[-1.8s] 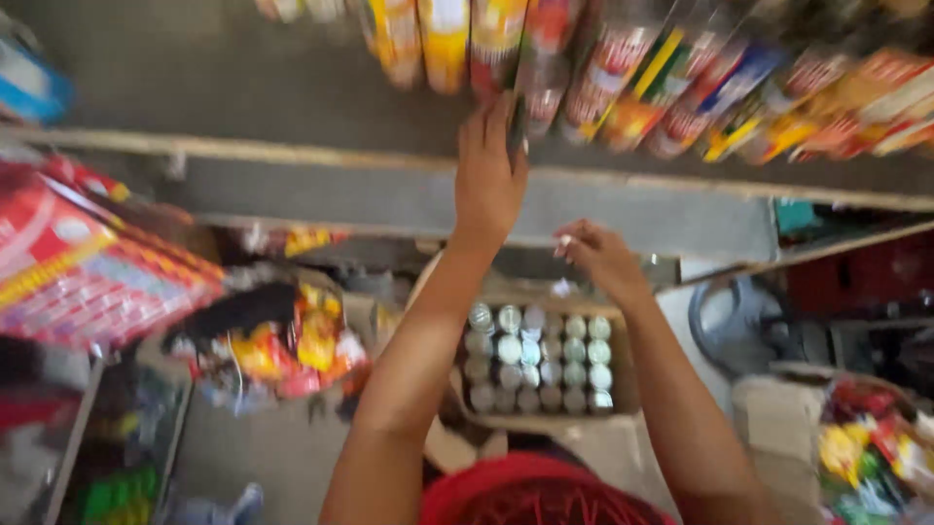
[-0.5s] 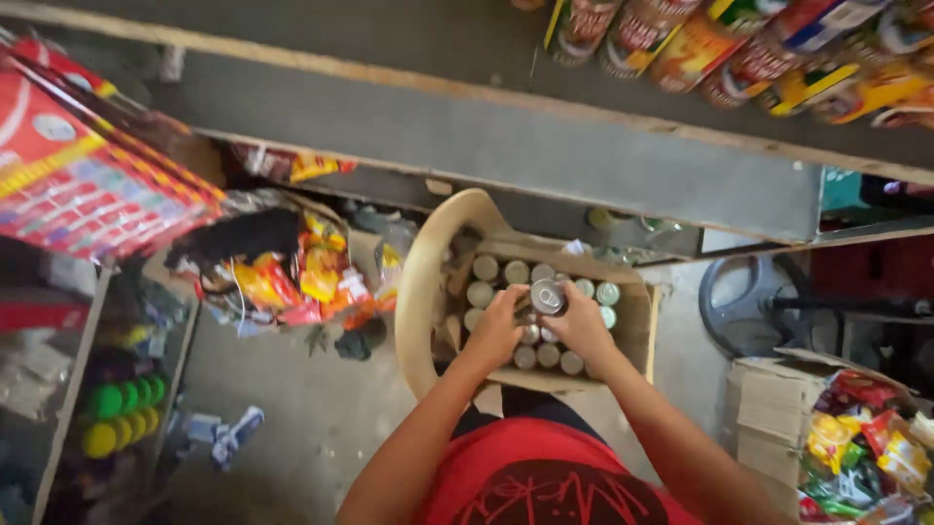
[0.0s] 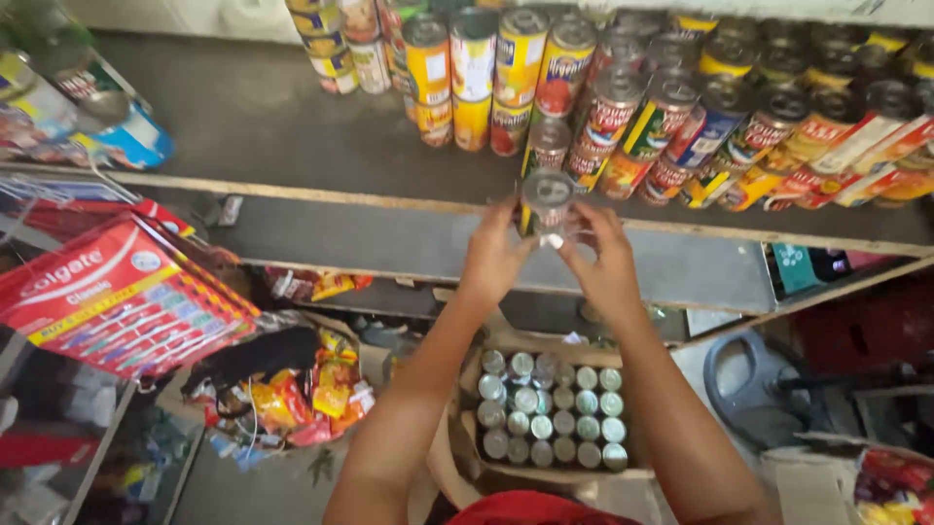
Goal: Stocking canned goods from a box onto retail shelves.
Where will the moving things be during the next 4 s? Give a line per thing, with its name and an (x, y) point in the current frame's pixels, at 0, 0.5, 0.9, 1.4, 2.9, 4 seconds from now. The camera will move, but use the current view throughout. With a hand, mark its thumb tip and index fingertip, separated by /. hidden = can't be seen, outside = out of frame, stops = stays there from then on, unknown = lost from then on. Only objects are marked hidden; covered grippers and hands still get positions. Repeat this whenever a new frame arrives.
green Young's Town sardine can: (546, 201) (556, 107) (554, 111) (563, 136) (507, 122) (507, 122)
light green 555 sardine can: hidden hidden hidden hidden (522, 342) (489, 172)
left hand: (538, 241)/(520, 195) (553, 150)/(530, 105) (551, 157)/(529, 107) (554, 178)/(530, 126) (512, 373)/(502, 341) (499, 199)/(480, 161)
right hand: (559, 249)/(571, 206) (552, 225)/(566, 161) (569, 251)/(577, 203) (589, 288)/(585, 254) (523, 368)/(534, 333) (484, 271)/(501, 223)

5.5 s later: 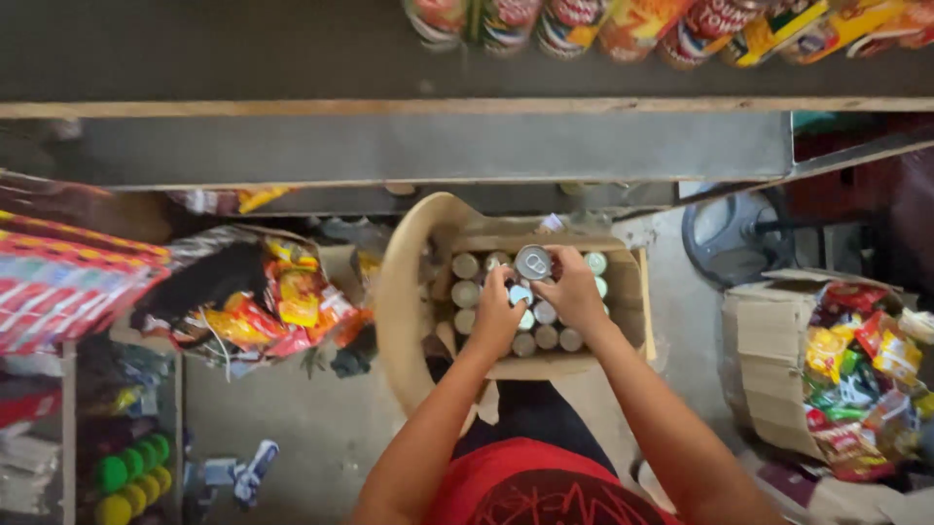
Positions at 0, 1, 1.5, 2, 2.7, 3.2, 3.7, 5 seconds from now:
red sardine can with green stripe: (531, 267) outside outside hidden hidden hidden outside outside
orange-red can: hidden hidden hidden hidden (490, 331) (467, 253) (293, 10) hidden
left hand: (520, 297)/(509, 267) outside outside (492, 253)/(492, 235) (482, 339)/(486, 327) (452, 282)/(447, 221) (348, 70)/(307, 9) (461, 321)/(456, 314)
right hand: (532, 284)/(542, 252) (488, 183)/(509, 116) (513, 210)/(529, 164) (547, 269)/(552, 255) (481, 353)/(492, 319) (470, 277)/(478, 225) (369, 95)/(385, 25) (500, 313)/(499, 300)

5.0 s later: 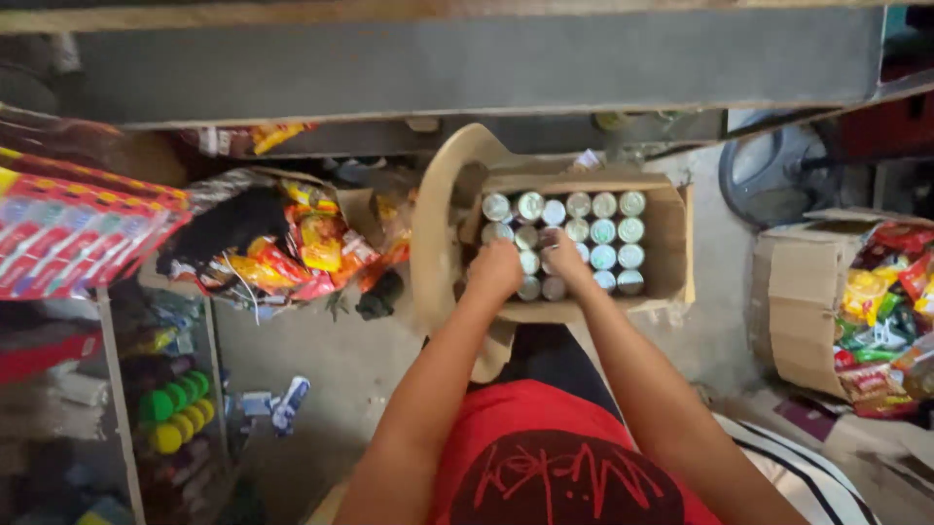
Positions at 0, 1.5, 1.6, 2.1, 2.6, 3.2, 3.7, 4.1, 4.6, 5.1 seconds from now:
red and white can with gold lid: hidden hidden hidden hidden hidden (517, 223) (525, 238) (333, 79) outside outside
left hand: (510, 258)/(503, 249) outside outside outside (472, 118)/(453, 74) (513, 235)/(507, 219) (509, 248)/(508, 211) (364, 124)/(292, 35) outside (393, 40)/outside
right hand: (544, 247)/(543, 234) outside outside (469, 47)/outside (627, 168)/(642, 138) (521, 237)/(521, 208) (524, 247)/(535, 210) (406, 123)/(401, 23) (499, 160)/(519, 95) (580, 208)/(591, 184)

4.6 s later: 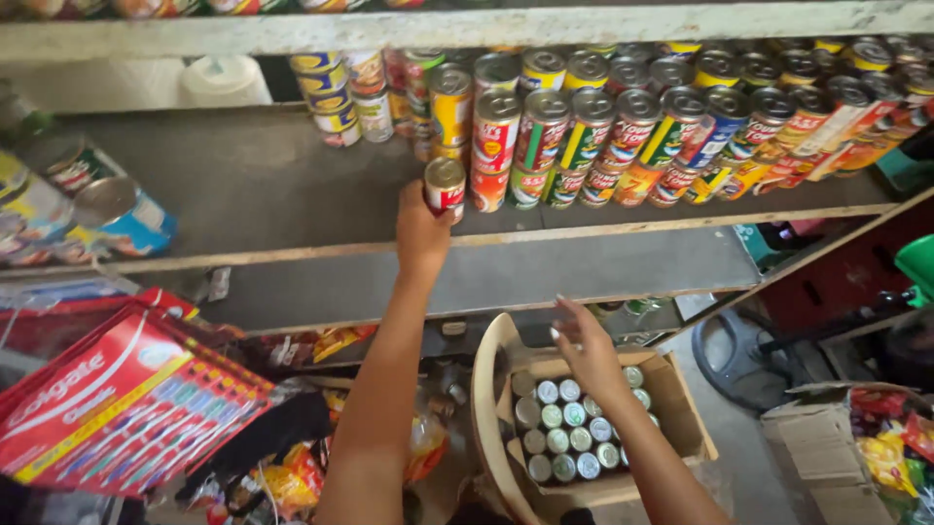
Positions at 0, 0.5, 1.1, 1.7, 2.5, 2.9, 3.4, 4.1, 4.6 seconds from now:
red and white can with gold lid: (444, 188) (462, 178) stops
red and yellow can: hidden hidden hidden (590, 349) (465, 129) (458, 139) (461, 134) hidden hidden
Family can with yellow band: hidden hidden hidden hidden hidden hidden hidden (506, 391) (526, 382)
left hand: (453, 212)/(426, 183) (511, 270)/(490, 243) (545, 460)/(517, 441) (585, 386)/(569, 353) (468, 165)/(442, 131) (469, 175)/(439, 140) (477, 176)/(437, 127) (506, 402)/(492, 384) (524, 390)/(517, 376)
right hand: (553, 335)/(557, 298) (604, 389)/(605, 371) (553, 470)/(542, 445) (585, 367)/(585, 329) (478, 214)/(486, 155) (472, 209)/(478, 157) (502, 245)/(500, 200) (552, 406)/(543, 382) (526, 389)/(534, 374)

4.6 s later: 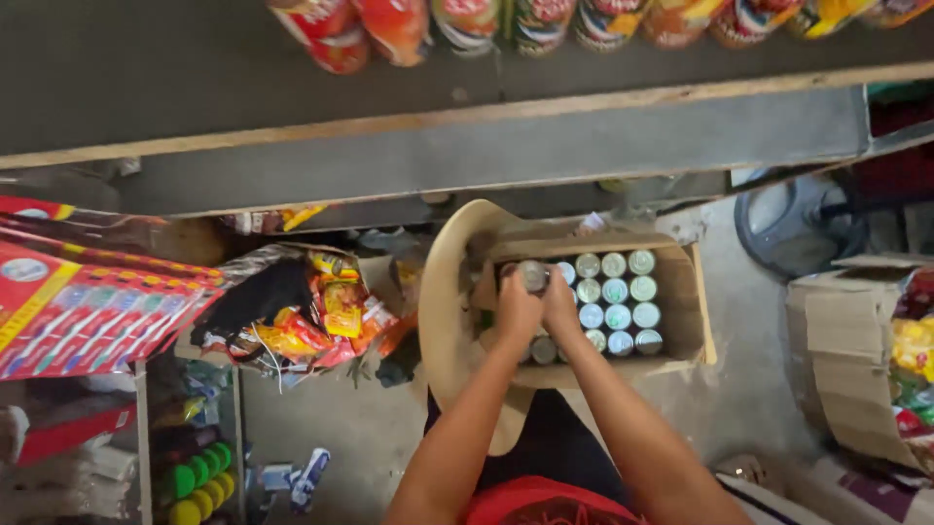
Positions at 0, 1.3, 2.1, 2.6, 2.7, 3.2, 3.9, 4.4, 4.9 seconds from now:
Family can with yellow band: (531, 277) outside hidden hidden hidden hidden hidden hidden outside
left hand: (527, 287)/(522, 268) outside outside (533, 310)/(532, 306) (523, 320)/(516, 322) (522, 333)/(519, 335) (514, 336)/(512, 339) (531, 320)/(527, 319) (368, 204)/(324, 129)
right hand: (529, 286)/(543, 267) (336, 47)/outside (630, 277)/(637, 247) (579, 332)/(571, 318) (549, 348)/(541, 335) (513, 356)/(520, 332) (508, 343)/(505, 337) (528, 330)/(540, 304) (346, 190)/(337, 93)

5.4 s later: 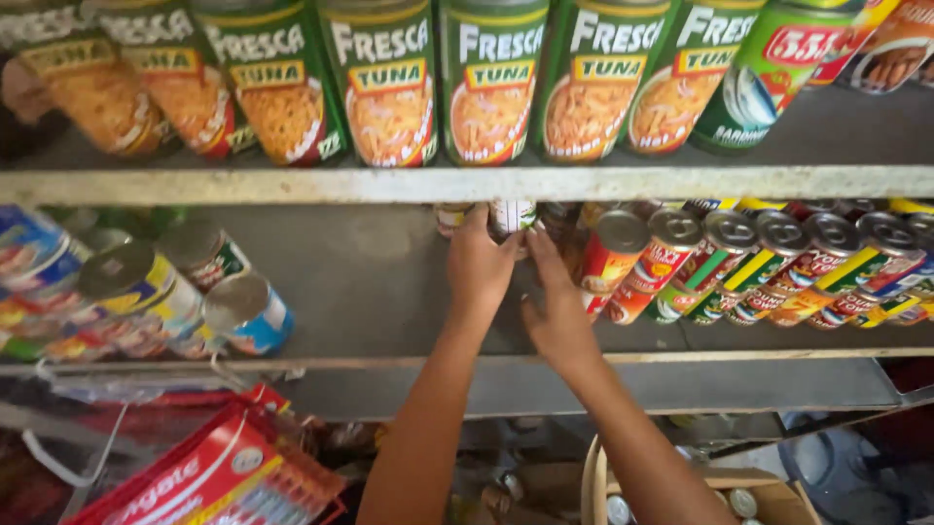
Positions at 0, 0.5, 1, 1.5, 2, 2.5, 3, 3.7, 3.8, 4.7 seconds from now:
white and green can: (511, 217) hidden hidden hidden hidden hidden hidden (516, 181) (516, 181) hidden
pale can with green-marked lid: hidden hidden hidden hidden outside outside (697, 456) (521, 268) (527, 260) hidden
left hand: (522, 228)/(499, 205) (533, 225)/(523, 228) (517, 225)/(505, 217) (711, 446)/(713, 428) outside outside (696, 499)/(667, 443) (526, 295)/(498, 260) (533, 284)/(507, 252) (658, 435)/(664, 418)
right hand: (531, 302)/(533, 233) (520, 300)/(535, 249) (525, 343)/(528, 289) (787, 455)/(782, 429) outside outside (693, 483)/(703, 429) (547, 337)/(546, 278) (547, 336)/(548, 275) (758, 477)/(752, 453)

